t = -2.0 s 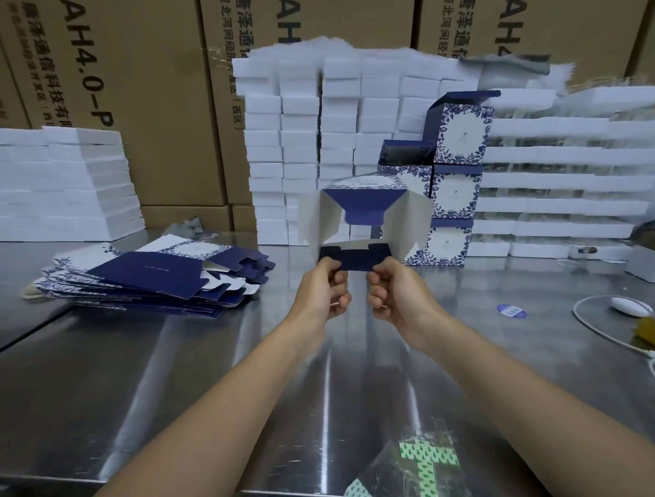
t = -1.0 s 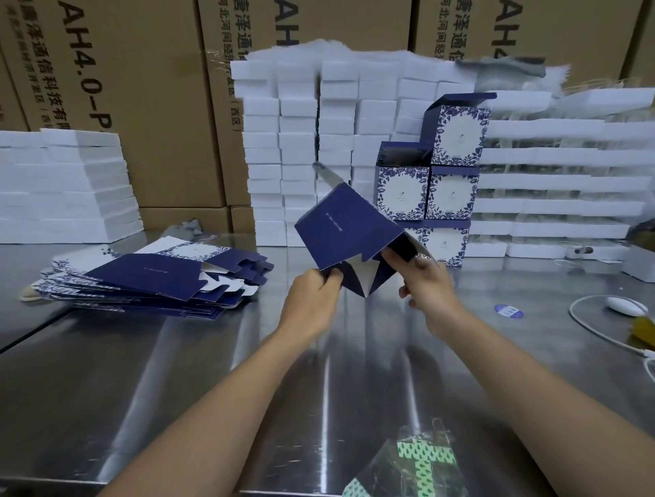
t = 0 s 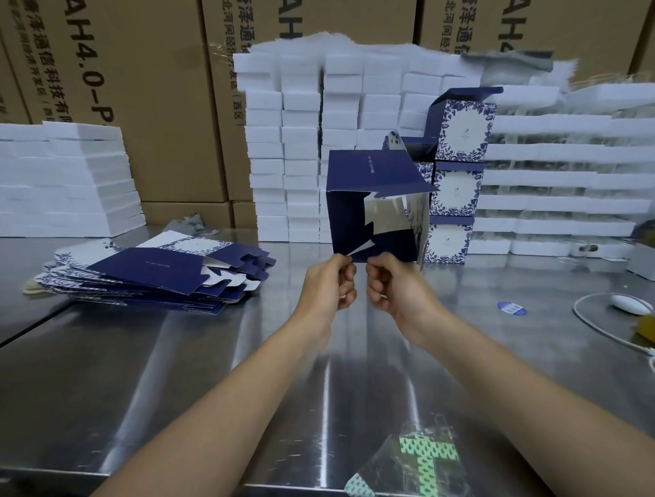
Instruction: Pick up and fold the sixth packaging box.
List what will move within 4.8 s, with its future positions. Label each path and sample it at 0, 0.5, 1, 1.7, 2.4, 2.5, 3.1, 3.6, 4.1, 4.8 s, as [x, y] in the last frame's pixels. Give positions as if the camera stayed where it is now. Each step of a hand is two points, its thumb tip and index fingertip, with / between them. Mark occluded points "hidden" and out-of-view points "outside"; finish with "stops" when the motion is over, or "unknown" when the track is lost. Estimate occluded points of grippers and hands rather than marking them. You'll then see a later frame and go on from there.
navy and white floral packaging box: [375, 205] [372, 207] [361, 214] [359, 210] [360, 274] [361, 275] [308, 210] [352, 214] stops
left hand: [347, 263]/[350, 280] [341, 261]/[341, 274] [348, 262]/[343, 277] [359, 265]/[356, 262] [337, 249]/[334, 238] [341, 254]/[340, 242] [301, 251]/[301, 250] [347, 253]/[344, 269] [360, 255]/[361, 284] [326, 258]/[317, 272]
right hand: [369, 260]/[373, 276] [394, 252]/[393, 267] [377, 257]/[372, 275] [374, 262]/[376, 277] [389, 239]/[414, 285] [387, 241]/[416, 286] [340, 278]/[369, 298] [373, 260]/[368, 276] [359, 267]/[362, 284] [376, 264]/[377, 275]

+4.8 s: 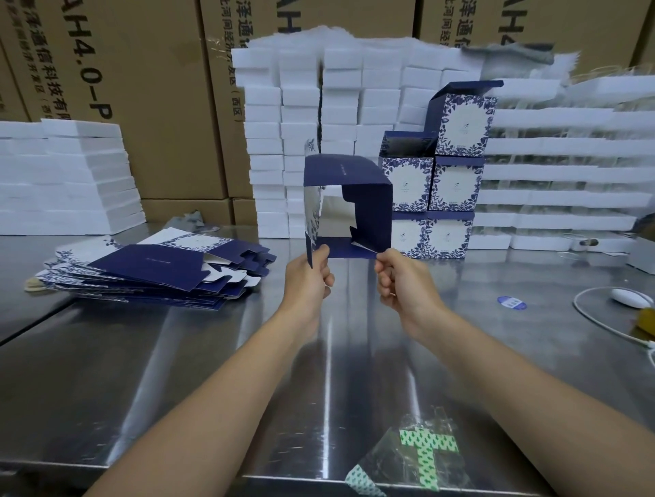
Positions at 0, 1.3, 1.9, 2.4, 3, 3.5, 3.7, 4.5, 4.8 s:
navy and white floral packaging box: [348, 206] [352, 214] [346, 209] [365, 228] [343, 228] [357, 244] [352, 248] [351, 248] [354, 240]
left hand: [326, 254]/[317, 268] [359, 258]/[352, 289] [325, 252]/[331, 275] [355, 293]/[355, 287] [306, 268]/[318, 239] [353, 261]/[332, 244] [341, 255]/[323, 249] [337, 251]/[318, 245] [332, 242]/[325, 241]
right hand: [376, 259]/[377, 270] [362, 267]/[374, 280] [360, 265]/[365, 279] [411, 233]/[401, 226] [390, 254]/[378, 229] [368, 262]/[387, 255] [371, 259]/[387, 254] [369, 258]/[377, 255] [373, 247]/[380, 247]

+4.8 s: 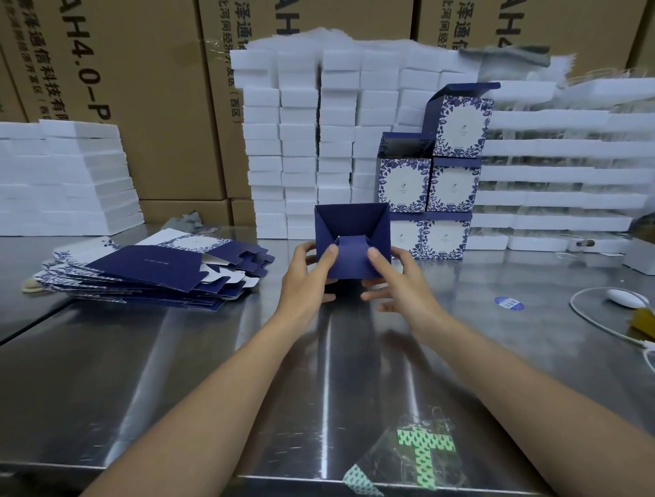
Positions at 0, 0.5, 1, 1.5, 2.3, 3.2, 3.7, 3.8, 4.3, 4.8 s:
navy and white floral packaging box: [352, 241] [348, 242] [359, 241] [350, 251] [395, 266] [397, 267] [371, 296] [378, 298] [366, 280] [341, 252]
left hand: [330, 243]/[323, 242] [279, 220]/[312, 229] [334, 233]/[324, 229] [295, 231]/[294, 236] [358, 250]/[359, 261] [358, 246]/[366, 253] [346, 246]/[354, 259] [348, 245]/[356, 262] [321, 260]/[326, 266] [302, 272]/[314, 258]
right hand: [371, 248]/[378, 248] [391, 262]/[375, 243] [372, 243]/[380, 240] [405, 230]/[414, 239] [382, 282]/[378, 275] [380, 290]/[385, 298] unknown

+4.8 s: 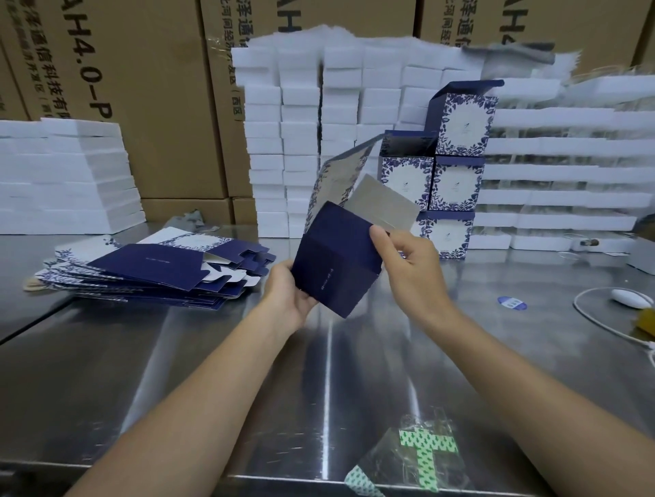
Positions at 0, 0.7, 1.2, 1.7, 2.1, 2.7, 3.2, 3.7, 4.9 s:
navy and white floral packaging box: [343, 251] [334, 234] [378, 241] [347, 236] [352, 229] [350, 228] [346, 228] [330, 240] [384, 233]
left hand: [304, 271]/[315, 257] [288, 250]/[302, 244] [357, 275]/[362, 260] [313, 252]/[322, 257] [334, 256]/[348, 282] [338, 262]/[354, 288] [324, 259]/[330, 278] [299, 276]/[304, 277] [348, 244]/[326, 248]
right hand: [374, 226]/[388, 267] [339, 249]/[336, 253] [388, 262]/[382, 239] [341, 267]/[342, 290] [366, 263]/[369, 275] [349, 261]/[361, 285] [368, 258]/[371, 277] [403, 246]/[403, 224] [407, 241]/[403, 260]

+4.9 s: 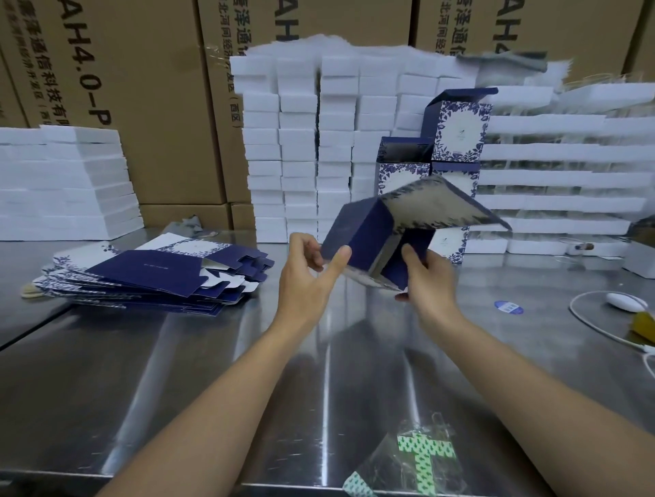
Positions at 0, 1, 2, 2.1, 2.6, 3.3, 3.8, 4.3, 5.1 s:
navy and white floral packaging box: [381, 239] [376, 226] [369, 222] [367, 219] [361, 228] [338, 246] [356, 256] [354, 280] [353, 282]
left hand: [345, 250]/[323, 254] [341, 270]/[346, 288] [337, 264]/[337, 287] [338, 264]/[335, 289] [335, 272]/[340, 290] [292, 236]/[290, 268] [313, 217]/[329, 214] [345, 257]/[328, 247] [342, 252]/[335, 231]
right hand: [404, 247]/[400, 265] [357, 268]/[364, 287] [359, 262]/[368, 290] [361, 260]/[371, 286] [388, 257]/[397, 277] [369, 268]/[390, 234] [378, 238]/[385, 251] [369, 260]/[371, 258] [374, 252]/[379, 235]

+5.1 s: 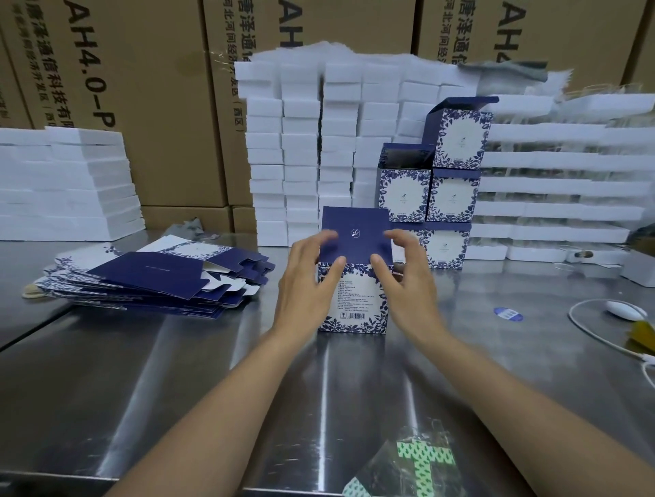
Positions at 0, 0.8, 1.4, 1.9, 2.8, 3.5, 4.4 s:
navy and white floral packaging box: [354, 287] [352, 290] [352, 287] [349, 285] [351, 272] [348, 268] [344, 273]
left hand: [343, 257]/[337, 236] [352, 266]/[347, 257] [338, 264]/[341, 256] [333, 258]/[335, 255] [348, 277]/[345, 264] [346, 278]/[346, 275] [334, 269]/[333, 274]
right hand: [375, 257]/[380, 241] [366, 264]/[366, 259] [377, 268]/[373, 258] [381, 261]/[378, 257] [361, 281]/[359, 260] [362, 284]/[361, 281] [366, 275]/[367, 278]

